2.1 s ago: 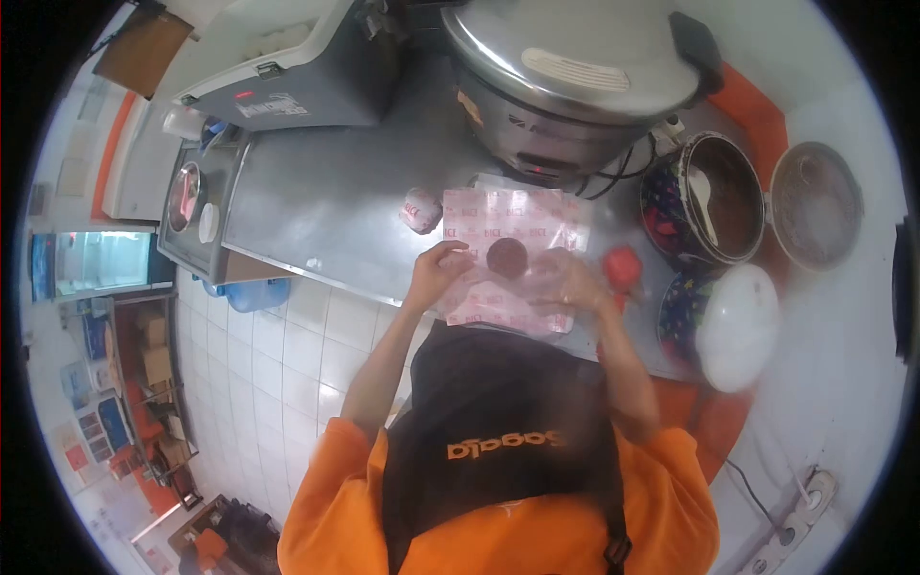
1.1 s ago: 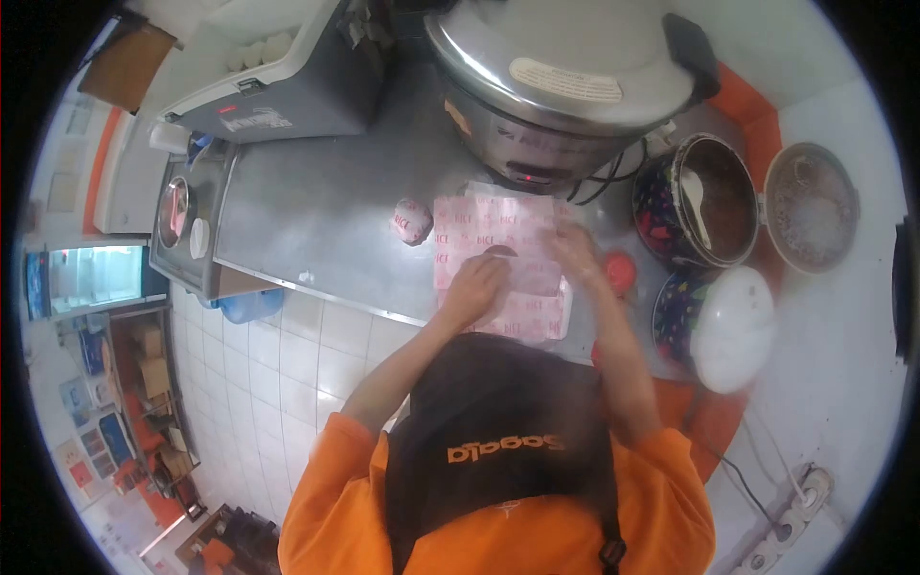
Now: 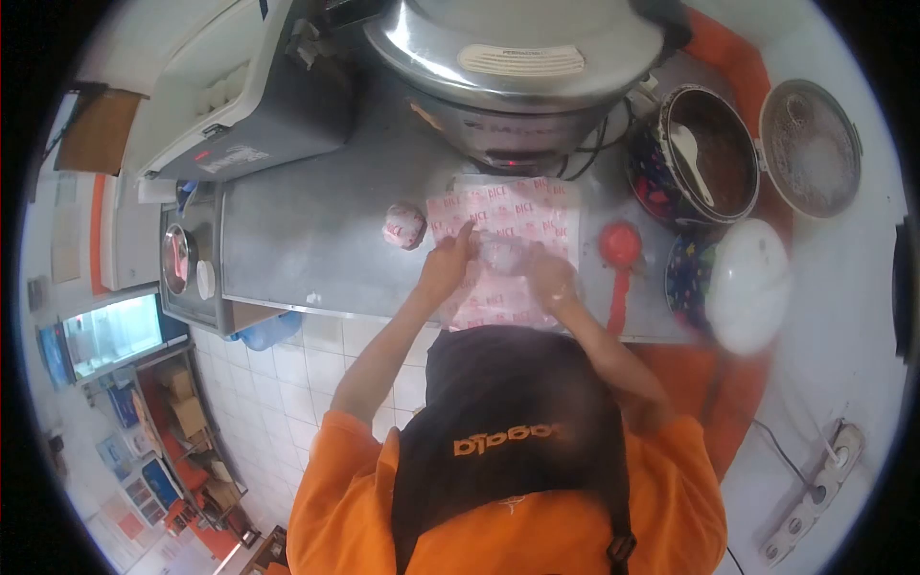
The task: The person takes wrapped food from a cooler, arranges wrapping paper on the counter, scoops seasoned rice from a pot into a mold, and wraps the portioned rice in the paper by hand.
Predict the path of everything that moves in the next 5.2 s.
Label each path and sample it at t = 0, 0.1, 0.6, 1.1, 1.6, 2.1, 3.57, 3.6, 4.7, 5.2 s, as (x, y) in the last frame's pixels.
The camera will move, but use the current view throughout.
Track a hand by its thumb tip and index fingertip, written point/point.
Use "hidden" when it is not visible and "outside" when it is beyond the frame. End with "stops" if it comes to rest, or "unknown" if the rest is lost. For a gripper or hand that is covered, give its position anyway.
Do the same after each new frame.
pink-printed paper wrapper with rice portion: (502, 254) (500, 252) (498, 266) (452, 289) (397, 252) (387, 264) stops
red plastic rice mold: (620, 243) (620, 243) (620, 243) (620, 243) (630, 242) (626, 196) (711, 137) (714, 134) (596, 290) (568, 293)
white rice paddle: (687, 154) (687, 154) (687, 154) (687, 154) (687, 154) (684, 140) (752, 166) (752, 167) (678, 294) (651, 265)
metal inner pot of seasoned rice: (712, 151) (712, 151) (712, 151) (712, 151) (712, 151) (712, 151) (717, 156) (716, 156) (641, 303) (614, 284)
left hand: (463, 262)/(469, 244) (467, 251)/(475, 235) (497, 264)/(500, 250) (462, 284)/(452, 271) (430, 252)/(384, 230) (629, 241)/(631, 161) (716, 161)/(687, 113) (719, 160)/(688, 113) (608, 317)/(597, 278) (579, 321)/(557, 266)
right hand: (532, 271)/(527, 262) (533, 261)/(527, 251) (523, 279)/(522, 267) (534, 295)/(547, 251) (619, 237)/(622, 226) (693, 160)/(697, 152) (754, 192)/(755, 195) (754, 191)/(755, 194) (673, 326)/(687, 321) (659, 294)/(668, 284)

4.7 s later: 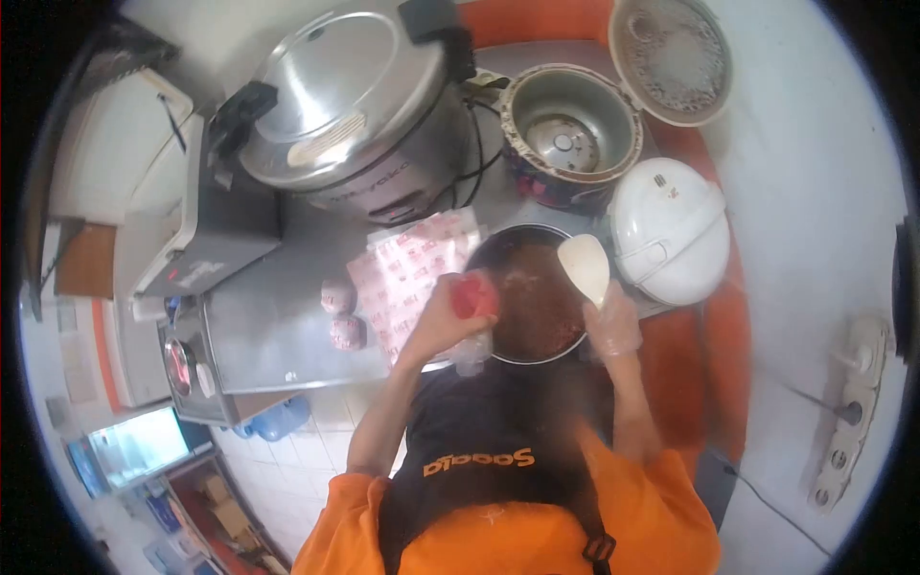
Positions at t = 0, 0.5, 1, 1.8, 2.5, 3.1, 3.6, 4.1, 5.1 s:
red plastic rice mold: (473, 296) (464, 310) (432, 334) (414, 334) (413, 334) (405, 330) (394, 328) (395, 341) (417, 340)
white rice paddle: (586, 270) (555, 254) (539, 249) (486, 255) (504, 269) (528, 262) (498, 280) (495, 277) (509, 322)
metal inner pot of seasoned rice: (528, 293) (508, 284) (496, 286) (502, 300) stops
left hand: (494, 317)/(477, 285) (484, 331)/(452, 289) (455, 363)/(452, 309) (438, 364)/(427, 298) (441, 367)/(428, 303) (434, 360)/(418, 296) (421, 356)/(395, 301) (418, 371)/(408, 317) (438, 365)/(419, 311)
right hand: (588, 303)/(604, 293) (569, 279)/(577, 265) (548, 276)/(546, 240) (482, 270)/(483, 257) (521, 293)/(509, 255) (531, 286)/(526, 252) (503, 302)/(497, 268) (503, 284)/(494, 269) (503, 329)/(489, 305)

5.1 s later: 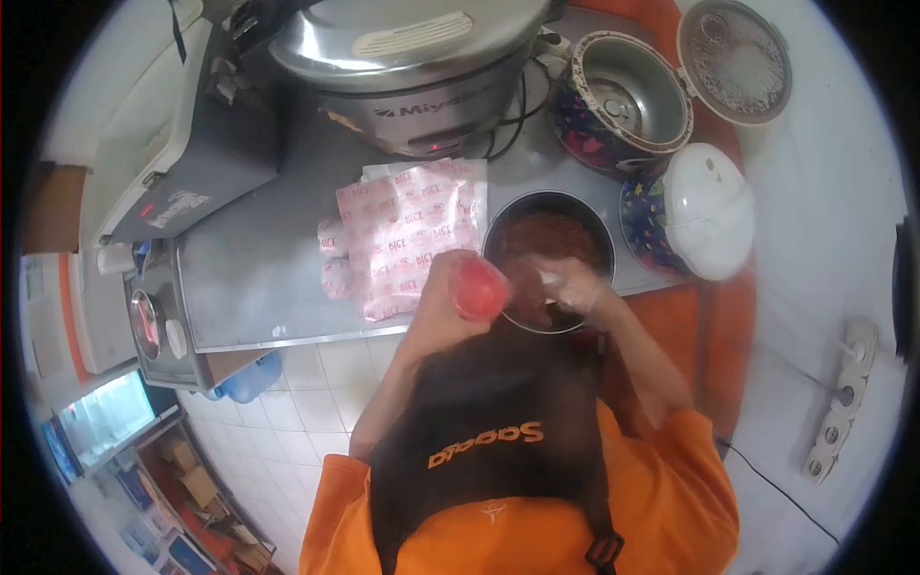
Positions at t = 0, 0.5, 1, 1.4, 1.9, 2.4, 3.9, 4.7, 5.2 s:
red plastic rice mold: (479, 289) (534, 260) (482, 302) (479, 300) (540, 258) (542, 257) (532, 274) (518, 256) (466, 291)
white rice paddle: (546, 277) (553, 274) (521, 256) (532, 287) (556, 246) (610, 250) (551, 269) (593, 245) (512, 261)
left hand: (487, 320)/(471, 256) (543, 299)/(540, 234) (494, 337)/(484, 272) (490, 335)/(479, 267) (556, 288)/(535, 211) (546, 294)/(544, 215) (539, 309)/(548, 224) (529, 286)/(502, 207) (487, 321)/(454, 248)
right hand: (546, 284)/(529, 258) (584, 316)/(558, 270) (536, 273)/(520, 241) (539, 296)/(523, 270) (565, 295)/(554, 249) (617, 280)/(617, 231) (550, 299)/(542, 264) (594, 262)/(593, 236) (530, 273)/(517, 243)

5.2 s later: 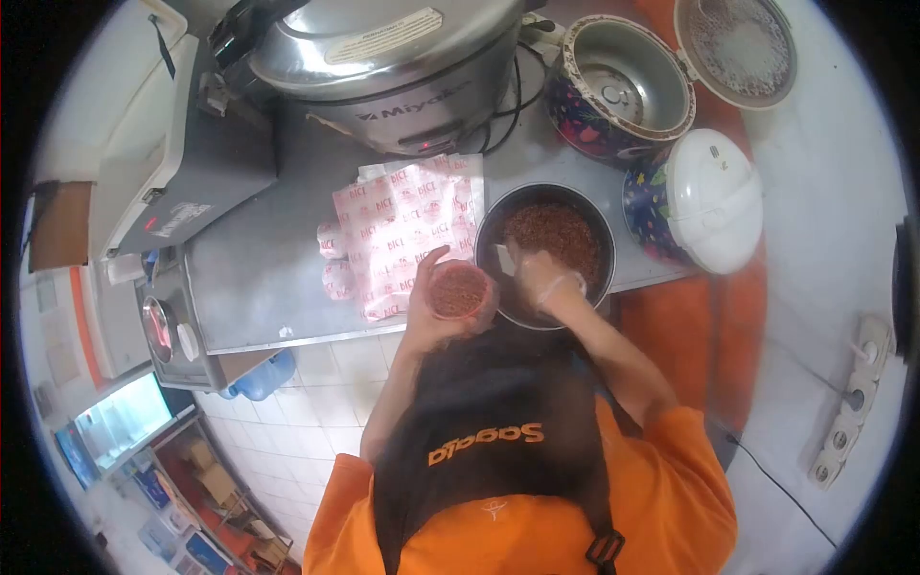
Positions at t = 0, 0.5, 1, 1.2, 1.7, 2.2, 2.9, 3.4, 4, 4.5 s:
pink-printed paper wrapper with rice portion: (407, 234) (407, 234) (407, 234) (407, 234) (407, 234) (407, 234) (407, 234) (404, 255) (397, 255) (404, 249)
red plastic rice mold: (459, 292) (498, 255) (545, 236) (530, 238) (466, 267) (409, 296) (390, 255) (472, 188) (492, 167) (492, 167)
white rice paddle: (507, 259) (568, 243) (593, 244) (592, 238) (559, 239) (574, 233) stops
left hand: (480, 322)/(447, 248) (514, 282)/(483, 211) (560, 277)/(544, 190) (543, 278)/(526, 195) (490, 291)/(440, 224) (429, 319)/(367, 268) (387, 326)/(393, 300) (380, 323)/(386, 301) (369, 290)/(365, 270) (401, 294)/(401, 274)
right hand: (528, 270)/(514, 238) (574, 266)/(577, 230) (612, 286)/(614, 238) (603, 268)/(610, 229) (566, 256)/(574, 238) (483, 293)/(495, 291) (384, 277)/(377, 240) (445, 206)/(476, 167) (424, 288)/(426, 262) (436, 244)/(444, 237)

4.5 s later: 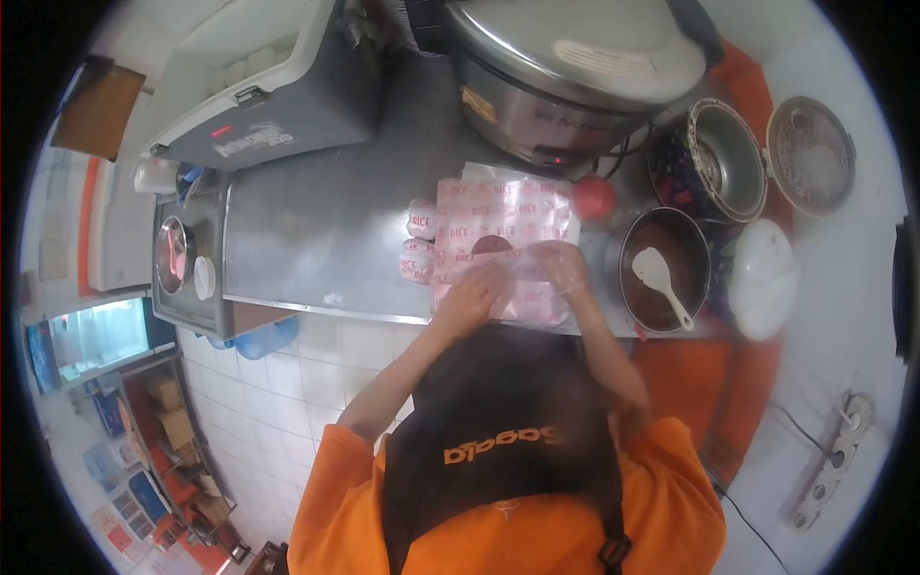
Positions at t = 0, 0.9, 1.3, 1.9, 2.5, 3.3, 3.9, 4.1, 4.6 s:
pink-printed paper wrapper with rice portion: (500, 250) (498, 253) (493, 266) (497, 251) (507, 320) (372, 249) (400, 265) stops
red plastic rice mold: (592, 197) (592, 197) (592, 197) (592, 197) (592, 197) (592, 197) (604, 199) (599, 214) (584, 208)
white rice paddle: (657, 277) (657, 277) (657, 277) (657, 277) (657, 277) (655, 270) (682, 247) (670, 247) (668, 249)
left hand: (491, 293)/(502, 274) (481, 248)/(488, 216) (462, 279)/(472, 270) (478, 262)/(477, 251) (505, 302)/(519, 298) (385, 243)/(363, 229) (602, 222)/(611, 176) (593, 233)/(614, 187) (611, 239)/(606, 186)
right hand: (531, 254)/(535, 250) (530, 269)/(524, 258) (528, 286)/(521, 275) (520, 258)/(519, 247) (525, 319)/(525, 285) (664, 298)/(670, 293) (687, 264)/(685, 265) (676, 260)/(677, 261) (668, 262)/(673, 264)

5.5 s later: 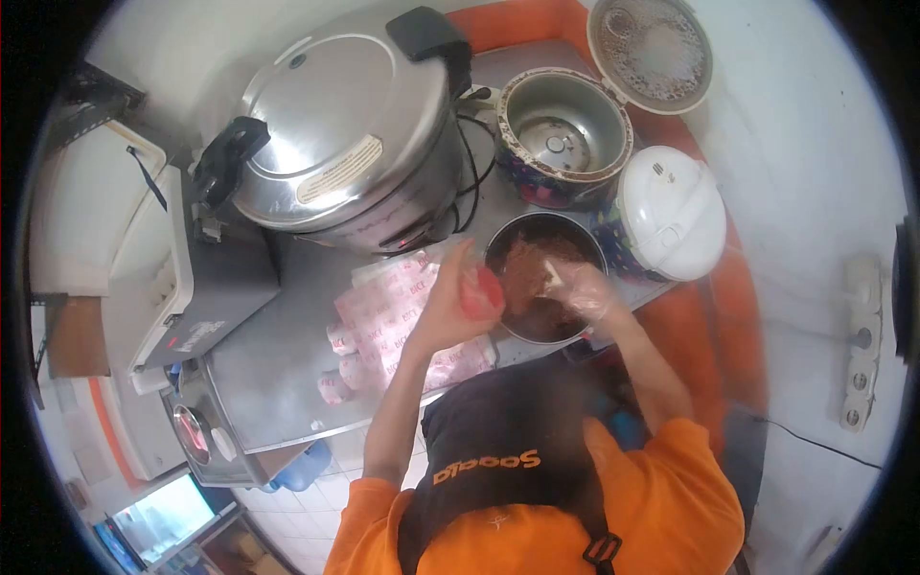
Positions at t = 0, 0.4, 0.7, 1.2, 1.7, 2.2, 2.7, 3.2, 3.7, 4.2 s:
red plastic rice mold: (480, 293) (531, 271) (488, 281) (503, 272) (492, 275) (536, 275) (535, 286) (532, 292) (531, 294) (518, 281)
white rice paddle: (551, 276) (542, 271) (559, 250) (532, 256) (560, 278) (547, 277) (545, 274) (550, 275) (536, 289) (556, 266)
left hand: (496, 320)/(472, 244) (553, 295)/(538, 248) (514, 297)/(478, 256) (529, 285)/(491, 258) (518, 295)/(470, 246) (550, 304)/(527, 232) (536, 319)/(533, 240) (529, 323)/(538, 242) (532, 322)/(538, 237) (534, 313)/(472, 224)
right hand: (546, 294)/(544, 263) (579, 315)/(558, 274) (581, 266)/(573, 245) (550, 295)/(551, 287) (566, 293)/(558, 278) (569, 323)/(561, 288) (574, 313)/(569, 283) (588, 311)/(580, 281) (546, 319)/(542, 291) (570, 285)/(561, 284)

